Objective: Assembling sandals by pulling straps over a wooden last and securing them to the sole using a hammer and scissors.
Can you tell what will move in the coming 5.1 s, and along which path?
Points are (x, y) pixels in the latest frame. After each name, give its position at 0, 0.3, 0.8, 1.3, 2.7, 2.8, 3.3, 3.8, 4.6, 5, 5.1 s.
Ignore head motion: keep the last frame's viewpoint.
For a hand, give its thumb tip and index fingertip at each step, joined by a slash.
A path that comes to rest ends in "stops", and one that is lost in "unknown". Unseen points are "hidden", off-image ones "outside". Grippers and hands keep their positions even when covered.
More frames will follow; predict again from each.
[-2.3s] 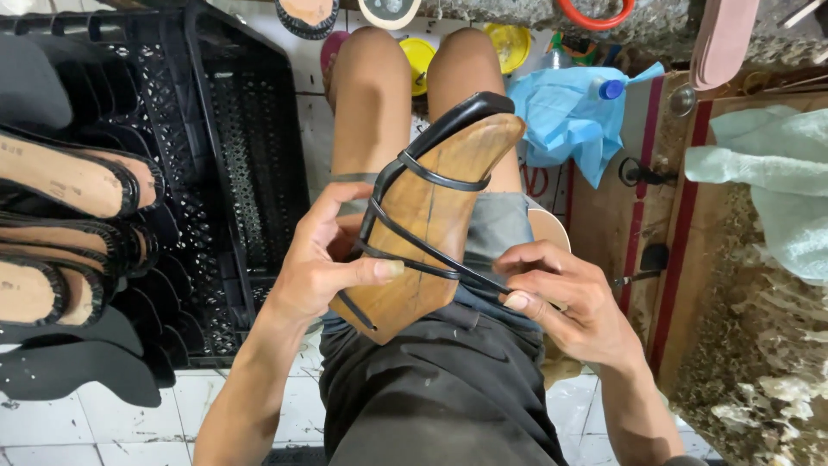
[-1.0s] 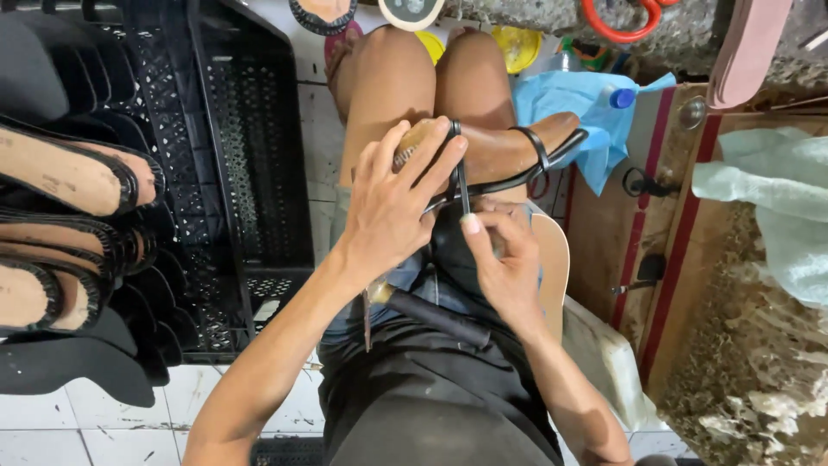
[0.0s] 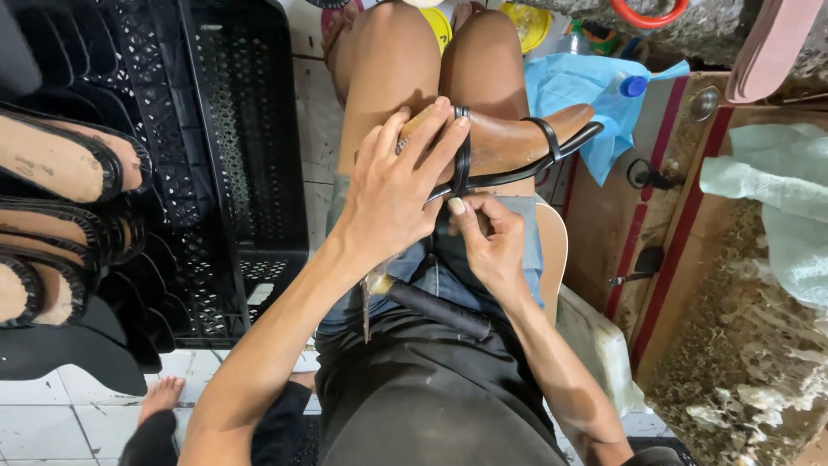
wooden last with black strappy sandal: (481, 149) (475, 134) (458, 104) (529, 164) (442, 151) (447, 146) (450, 130) (456, 124) (446, 156) stops
black braided strap: hidden hidden hidden hidden hidden hidden outside outside (808, 320) (622, 311) (604, 313)
left hand: (434, 187)/(466, 124) (425, 195)/(454, 110) (421, 165)/(447, 78) (489, 315)/(497, 195) (435, 174)/(444, 125) (440, 176)/(445, 121) (451, 165)/(455, 108) (454, 157)/(455, 104) (412, 165)/(449, 148) (399, 146)/(326, 107) (403, 143)/(362, 119)
right hand: (455, 200)/(450, 209) (450, 180)/(452, 191) (434, 150)/(457, 96) (496, 246)/(519, 203) (515, 157)/(514, 128) (515, 158)/(516, 125) outside outside (687, 284)/(703, 268) (563, 300)/(565, 277) (555, 303)/(555, 279)

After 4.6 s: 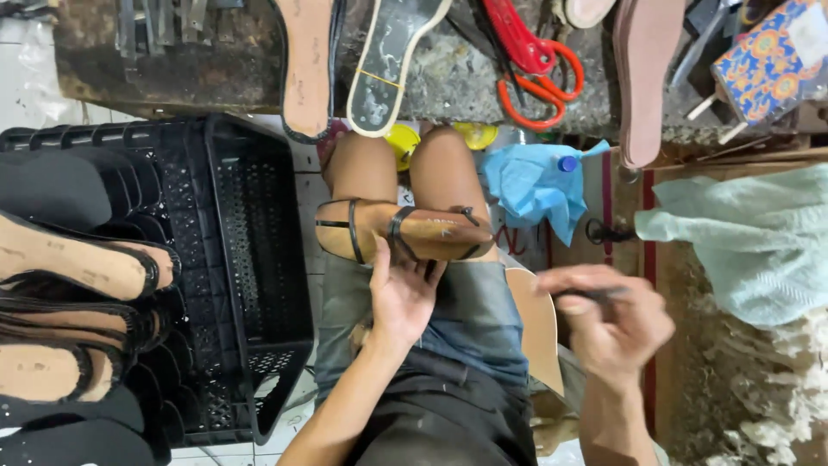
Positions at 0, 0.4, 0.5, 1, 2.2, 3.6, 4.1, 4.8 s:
wooden last with black strappy sandal: (404, 232) (402, 238) (405, 236) (420, 262) (437, 268) (401, 261) (404, 241) (412, 218)
black braided strap: (598, 295) (497, 311) (489, 316) (474, 332) (455, 328) (379, 282) (370, 262) (377, 247)
left hand: (376, 241)/(407, 226) (364, 228)/(310, 208) (367, 226)/(338, 213) (412, 301)/(408, 289) (429, 334)/(437, 337) (361, 276)/(321, 266) (348, 257)/(319, 236) (356, 277)/(376, 229)
right hand: (564, 295)/(579, 284) (489, 324)/(487, 305) (485, 329)/(482, 309) (477, 337)/(469, 326) (460, 332)/(459, 336) (425, 324)/(420, 334) (406, 288)/(402, 303) (415, 272)/(414, 295)

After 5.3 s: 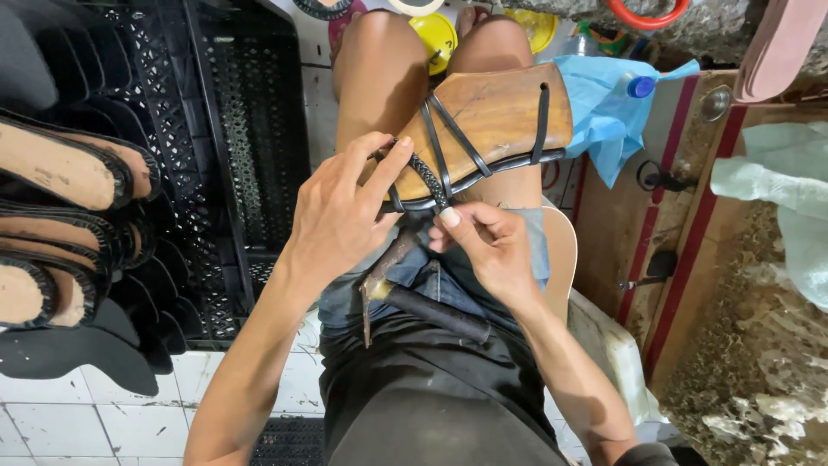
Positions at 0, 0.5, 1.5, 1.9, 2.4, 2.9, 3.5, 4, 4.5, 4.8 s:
wooden last with black strappy sandal: (466, 136) (460, 110) (473, 134) (456, 137) (441, 128) (435, 122) (444, 134) (445, 128) (423, 141) (434, 142)
black braided strap: (424, 173) (417, 143) (444, 206) (467, 173) (458, 162) (450, 159) (464, 163) (461, 164) (467, 167) (470, 169)
hammer with black handle: (418, 306) (418, 306) (418, 306) (451, 287) (601, 160) (827, 262) (560, 154) (558, 214) (518, 208) (596, 251)
left hand: (388, 213)/(403, 145) (406, 186)/(400, 117) (462, 244)/(426, 122) (400, 154)/(448, 90) (394, 161)/(433, 82) (397, 115)/(420, 73) (397, 178)/(432, 96) (392, 173)/(432, 89) (395, 130)/(433, 96) (382, 185)/(380, 135)
right hand: (447, 215)/(437, 227) (433, 170)/(455, 140) (447, 250)/(454, 249) (438, 304)/(447, 291) (580, 196)/(570, 201) (740, 258)/(664, 215) (539, 169)/(518, 226) (541, 241)/(527, 268) (506, 245)/(506, 231) (545, 275)/(517, 281)

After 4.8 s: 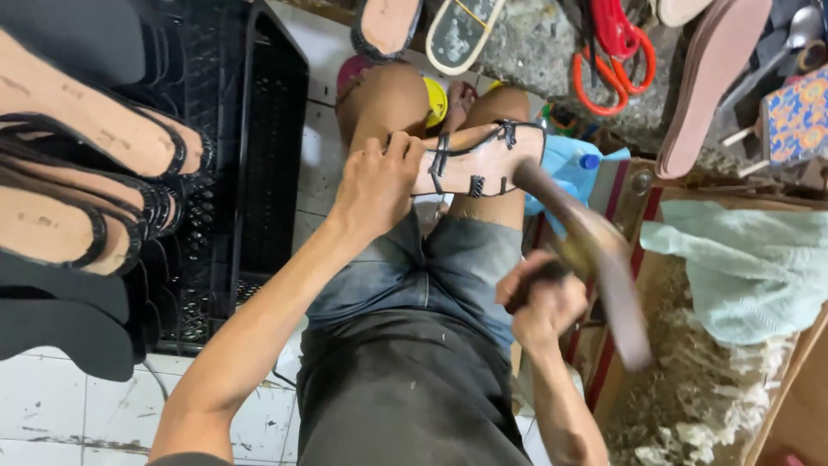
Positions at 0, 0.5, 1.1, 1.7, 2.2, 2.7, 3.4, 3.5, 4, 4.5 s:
wooden last with black strappy sandal: (450, 162) (457, 153) (462, 162) (439, 161) (431, 159) (476, 148) (447, 164) (444, 161) (445, 159) (472, 147)
black braided strap: (476, 186) (480, 176) (477, 185) (439, 103) (427, 96) (535, 134) (505, 167) (502, 166) (504, 163) (522, 152)
hammer with black handle: (567, 263) (519, 270) (457, 265) (400, 297) stops
left hand: (400, 193)/(411, 149) (405, 188)/(413, 142) (411, 169)/(425, 140) (427, 181)/(467, 151) (431, 188)/(469, 140) (472, 145)/(530, 140) outside outside outside (502, 180)/(505, 174)
right hand: (537, 265)/(513, 272) (478, 276)/(484, 255) (458, 290)/(469, 294) (469, 273)/(484, 241) (481, 263)/(500, 249) (549, 163)/(569, 129) (491, 192)/(516, 164) (491, 189)/(514, 162) (494, 185)/(516, 157) (532, 193)/(535, 160)

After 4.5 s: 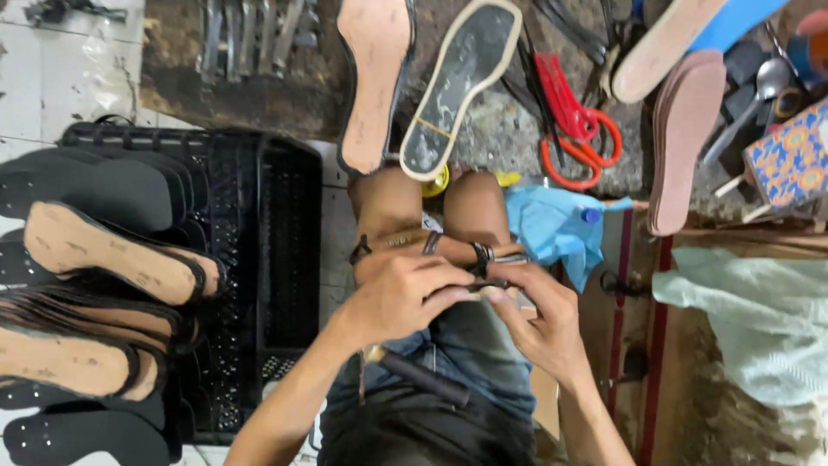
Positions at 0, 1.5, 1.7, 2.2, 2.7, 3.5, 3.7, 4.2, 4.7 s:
wooden last with black strappy sandal: (437, 256) (457, 236) (458, 235) (460, 235) (468, 224) (471, 214) (464, 232) (439, 251) (448, 256)
black braided strap: (483, 256) (501, 216) (501, 214) (498, 211) (507, 202) (502, 187) (504, 213) (480, 241) (495, 249)
hammer with black handle: (408, 371) (408, 371) (408, 371) (398, 367) (512, 295) (485, 291) (462, 338) (421, 385) (421, 385)
metal shank strip: (476, 287) (436, 259) (442, 254) (445, 252) (437, 247) (443, 245) (443, 264) (438, 290) hidden
left hand: (466, 285)/(470, 277) (410, 273)/(399, 235) (401, 258)/(397, 233) (398, 256)/(396, 236) (405, 254)/(397, 233) (405, 256)/(397, 239) (398, 269)/(394, 250) (403, 304)/(401, 277) (534, 284)/(531, 273)
right hand: (496, 294)/(496, 262) (479, 259)/(476, 250) (475, 258)/(482, 238) (395, 389)/(397, 353) (497, 324)/(491, 332) (478, 312)/(469, 293) (441, 351)/(462, 336) (638, 224)/(652, 218) (678, 194)/(683, 197)

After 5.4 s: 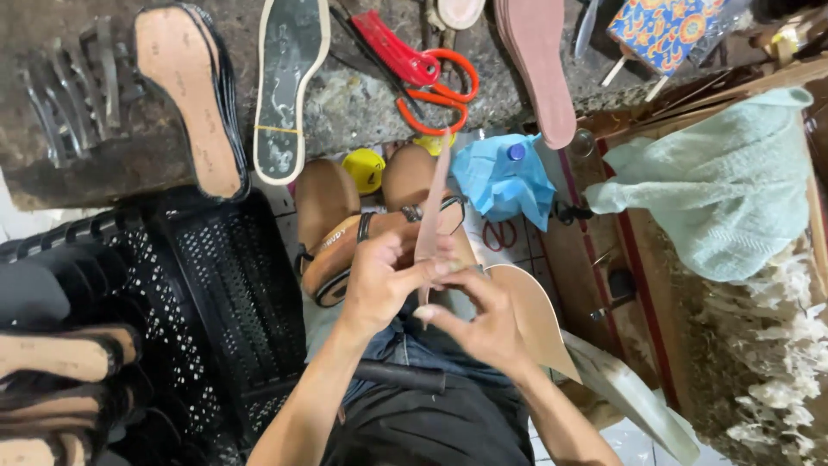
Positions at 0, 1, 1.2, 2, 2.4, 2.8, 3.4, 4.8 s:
pink insole: (432, 227) (378, 380) (369, 379) (323, 335) (324, 314) (314, 285) (295, 306) (303, 350)
red utility knife: (393, 50) (393, 50) (393, 50) (393, 50) (381, 14) (403, 34) stops
orange-handled scissors: (420, 85) (420, 85) (420, 85) (420, 85) (420, 85) (414, 85) (429, 285) (400, 334)
left hand: (450, 262)/(440, 227) (364, 382)/(368, 357) (369, 395)/(352, 374) (350, 366)/(320, 355) (352, 341)/(348, 329) (346, 294)/(343, 253) (327, 279)/(323, 250) (340, 322)/(341, 286)
right hand: (424, 310)/(436, 283) (390, 381)/(408, 370) (383, 396)/(374, 357) (370, 135)/(377, 90) (406, 52)/(400, 23) (419, 103)/(415, 79) (412, 308)/(409, 290) (374, 361)/(390, 332)

